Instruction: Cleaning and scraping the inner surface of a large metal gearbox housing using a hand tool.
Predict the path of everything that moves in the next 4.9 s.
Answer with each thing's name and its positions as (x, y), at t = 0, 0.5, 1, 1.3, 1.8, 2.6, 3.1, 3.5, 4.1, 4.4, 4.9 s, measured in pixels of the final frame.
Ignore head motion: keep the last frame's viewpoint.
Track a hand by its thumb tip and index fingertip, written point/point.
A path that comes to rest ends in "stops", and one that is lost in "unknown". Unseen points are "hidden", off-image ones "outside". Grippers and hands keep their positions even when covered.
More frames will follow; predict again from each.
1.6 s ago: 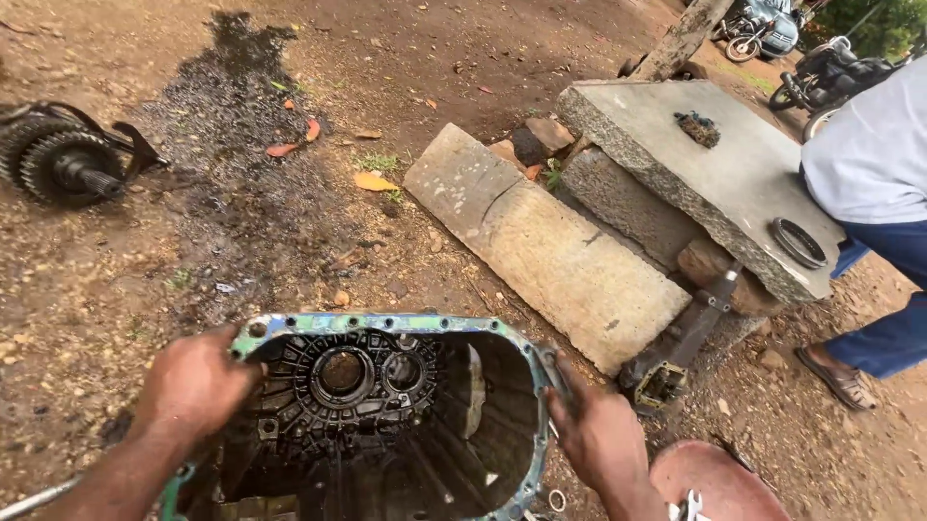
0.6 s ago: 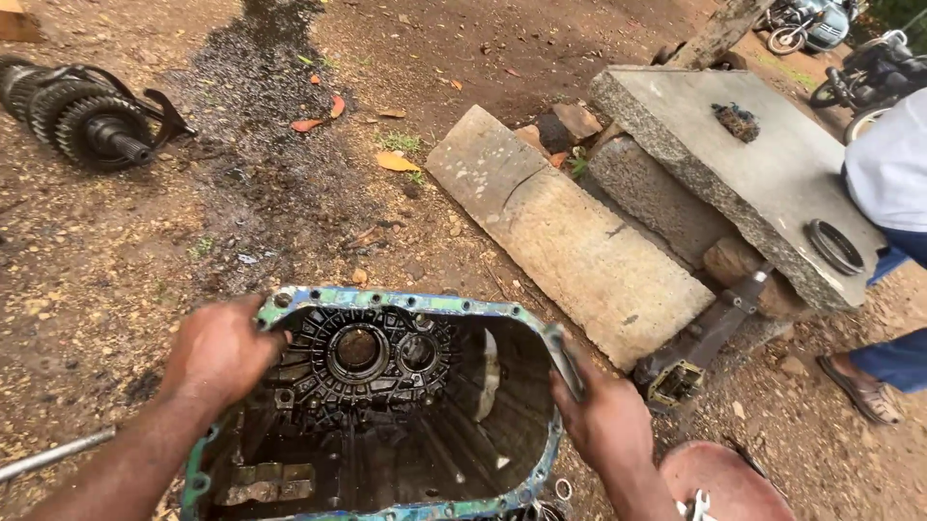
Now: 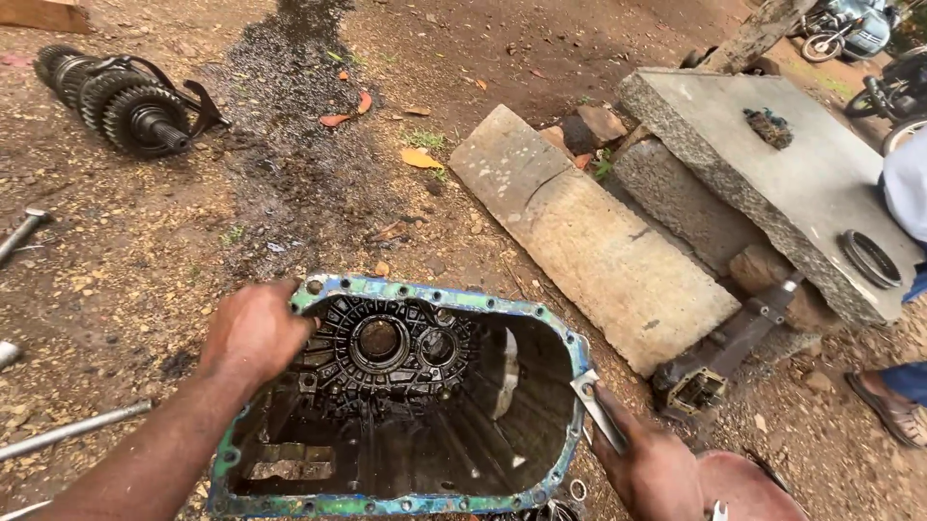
large metal gearbox housing: (403, 398) (386, 400) (394, 398) (398, 397) (391, 400) (404, 398) (398, 389) (386, 392) (407, 379) (412, 382) (416, 385)
flat metal scraper blade: (600, 411) (572, 387) (582, 397) (581, 401) (582, 421) (551, 346) (555, 347) (543, 355) (594, 384) (571, 354) (589, 361)
left hand: (286, 326)/(285, 295) (304, 326)/(276, 291) (302, 332)/(282, 300) (307, 333)/(282, 296) (313, 325)/(288, 285) (296, 338)/(294, 298) (299, 326)/(295, 277) (298, 331)/(278, 292) (292, 326)/(296, 307) (296, 335)/(298, 302) (297, 337)/(303, 294)
right hand: (589, 431)/(592, 372) (569, 421)/(585, 374) (562, 420)/(580, 371) (563, 418)/(583, 370) (574, 440)/(588, 391) (554, 371)/(545, 321) (578, 381)/(556, 329) (561, 384)/(538, 338) (601, 418)/(588, 363) (585, 386)/(558, 340) (587, 380)/(560, 334)

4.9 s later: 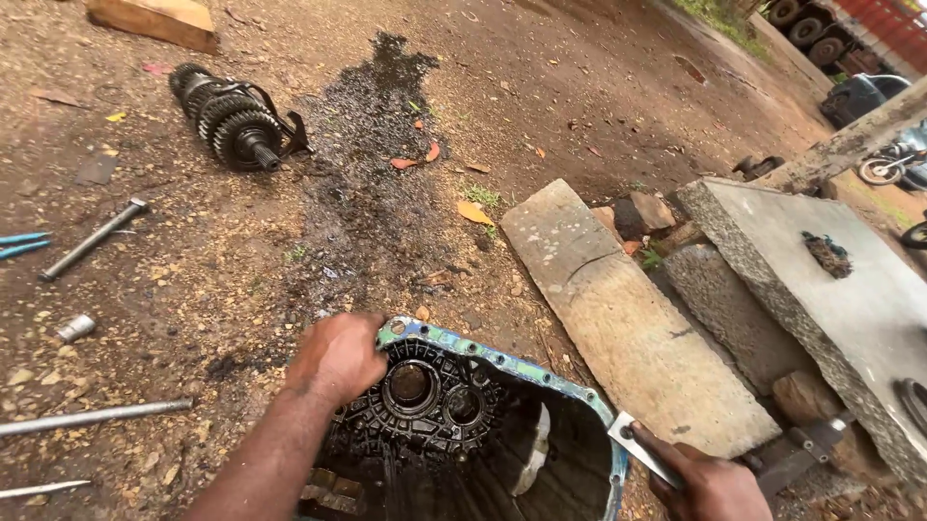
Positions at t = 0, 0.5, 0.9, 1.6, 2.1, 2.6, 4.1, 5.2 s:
large metal gearbox housing: (463, 431) (457, 429) (463, 427) (459, 425) (463, 425) (465, 414) (478, 426) (456, 409)
flat metal scraper blade: (643, 449) (600, 413) (609, 418) (535, 379) (530, 373) (531, 359) (616, 411) (554, 388)
left hand: (362, 358)/(374, 317) (356, 352)/(369, 312) (354, 352)/(372, 323) (360, 349)/(374, 317) (367, 345)/(386, 308) (373, 340)/(390, 308) (371, 340)/(397, 303) (387, 344)/(392, 331)
right hand: (637, 468)/(617, 412) (607, 447)/(582, 393) (614, 446)/(596, 392) (556, 406)/(521, 364) (543, 405)/(519, 350) (545, 387)/(517, 341) (631, 451)/(606, 392) (563, 410)/(534, 362)

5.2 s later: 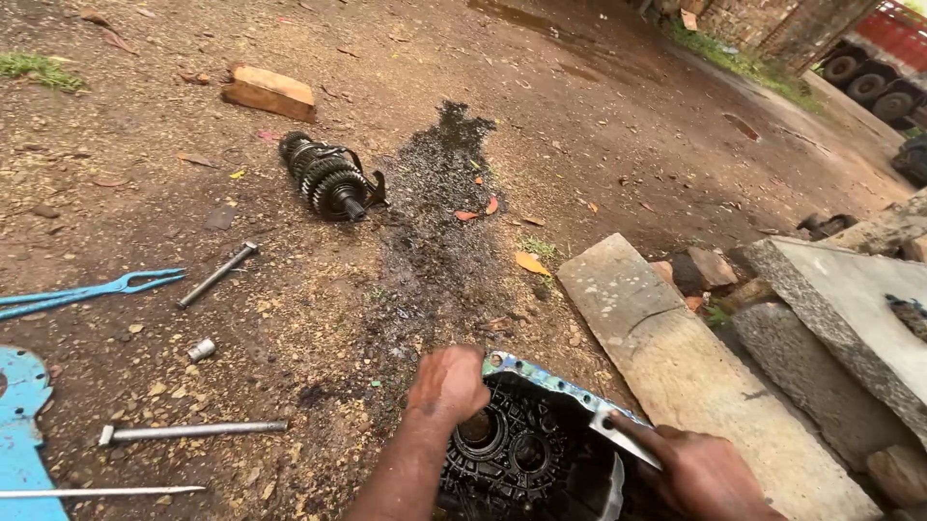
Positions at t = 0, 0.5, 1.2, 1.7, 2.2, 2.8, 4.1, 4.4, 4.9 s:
large metal gearbox housing: (529, 452) (538, 452) (524, 452) (527, 447) (530, 451) (534, 441) (564, 458) (566, 460) (561, 453)
flat metal scraper blade: (626, 439) (628, 436) (545, 377) (547, 385) (565, 400) (610, 427) (638, 409) (664, 423) (661, 423)
left hand: (465, 384)/(469, 372) (468, 388)/(474, 378) (463, 385)/(471, 364) (470, 385)/(476, 364) (470, 384)/(477, 371) (465, 380)/(470, 369) (454, 378)/(466, 369) (448, 376)/(465, 346) (465, 378)/(455, 344)
right hand: (636, 462)/(606, 411) (640, 463)/(605, 414) (582, 413)/(549, 370) (573, 419)/(540, 370) (587, 429)/(555, 384) (615, 452)/(585, 397) (661, 424)/(630, 402) (678, 439)/(651, 410) (681, 441)/(650, 419)

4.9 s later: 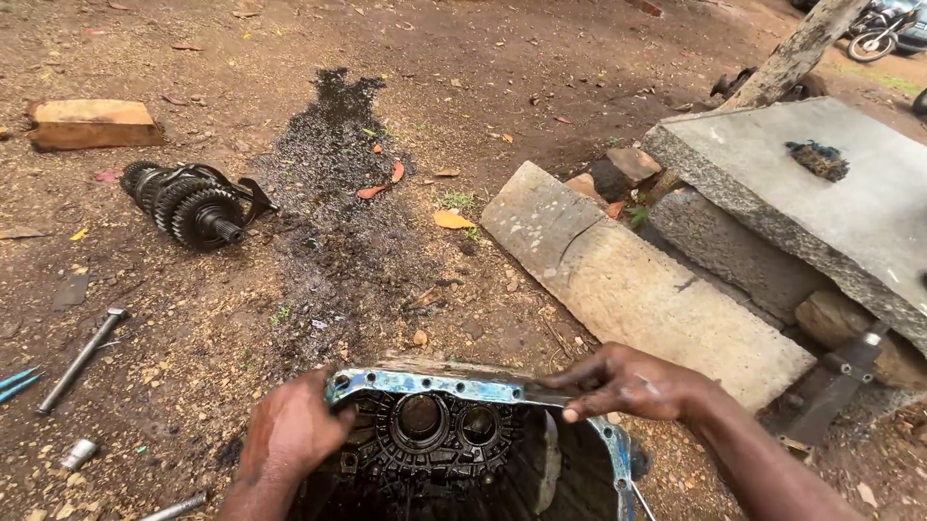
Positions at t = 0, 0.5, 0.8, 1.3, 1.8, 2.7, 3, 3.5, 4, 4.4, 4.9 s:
large metal gearbox housing: (471, 452) (468, 446) (464, 438) (459, 437) (423, 440) (446, 450) (459, 457) (440, 458) (446, 450) (453, 462) (471, 446)
flat metal scraper blade: (553, 394) (554, 399) (518, 390) (447, 371) (452, 395) (432, 392) (435, 384) (439, 393) (441, 388) (379, 407) (493, 380)
left hand: (343, 413)/(328, 374) (342, 408)/(325, 377) (344, 411)/(324, 379) (353, 411)/(331, 382) (362, 393)/(350, 391) (375, 390)/(365, 380) (383, 425)/(334, 410) (357, 439)/(335, 469) (387, 444)/(333, 454) (382, 456)/(334, 468) (368, 438)/(320, 451)
right hand: (572, 412)/(546, 390) (570, 410)/(545, 396) (530, 405)/(503, 392) (455, 392)/(438, 381) (468, 425)/(447, 382) (441, 414)/(431, 371) (428, 407)/(429, 365) (450, 418)/(435, 365) (455, 412)/(436, 368) (394, 427)/(379, 381) (500, 414)/(515, 366)

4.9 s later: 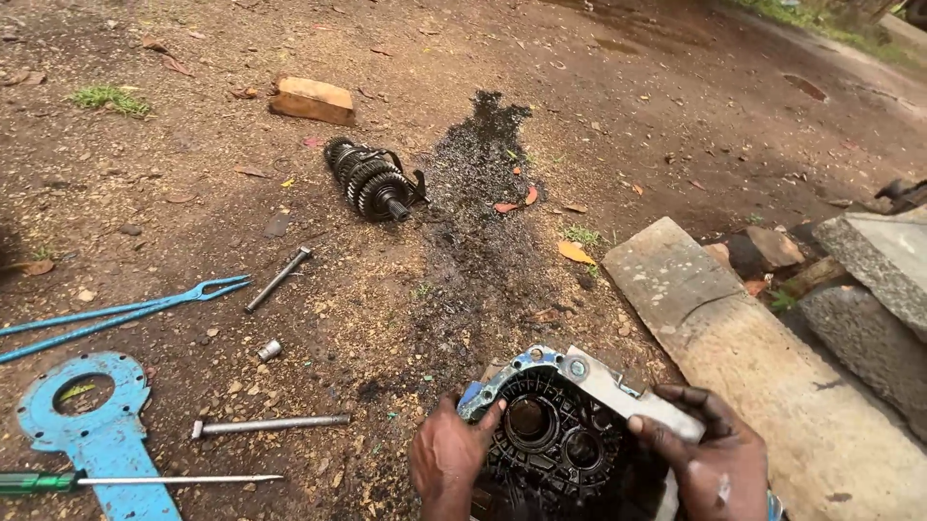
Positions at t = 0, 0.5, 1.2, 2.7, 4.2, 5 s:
large metal gearbox housing: (587, 452) (611, 460) (654, 459) (642, 438) (640, 466) (642, 454)
flat metal scraper blade: (632, 397) (606, 441) (636, 372) (617, 364) (619, 346) (614, 339)
left hand: (498, 410)/(446, 408) (488, 401)/(449, 387) (540, 434)/(498, 402) (532, 419)/(493, 398) (532, 413)/(491, 409) (543, 418)/(491, 390)
right hand: (634, 428)/(655, 391) (682, 392)/(653, 408) (690, 337)/(672, 352) (662, 324)/(641, 342) (662, 302)/(646, 312) (643, 297)/(631, 311)

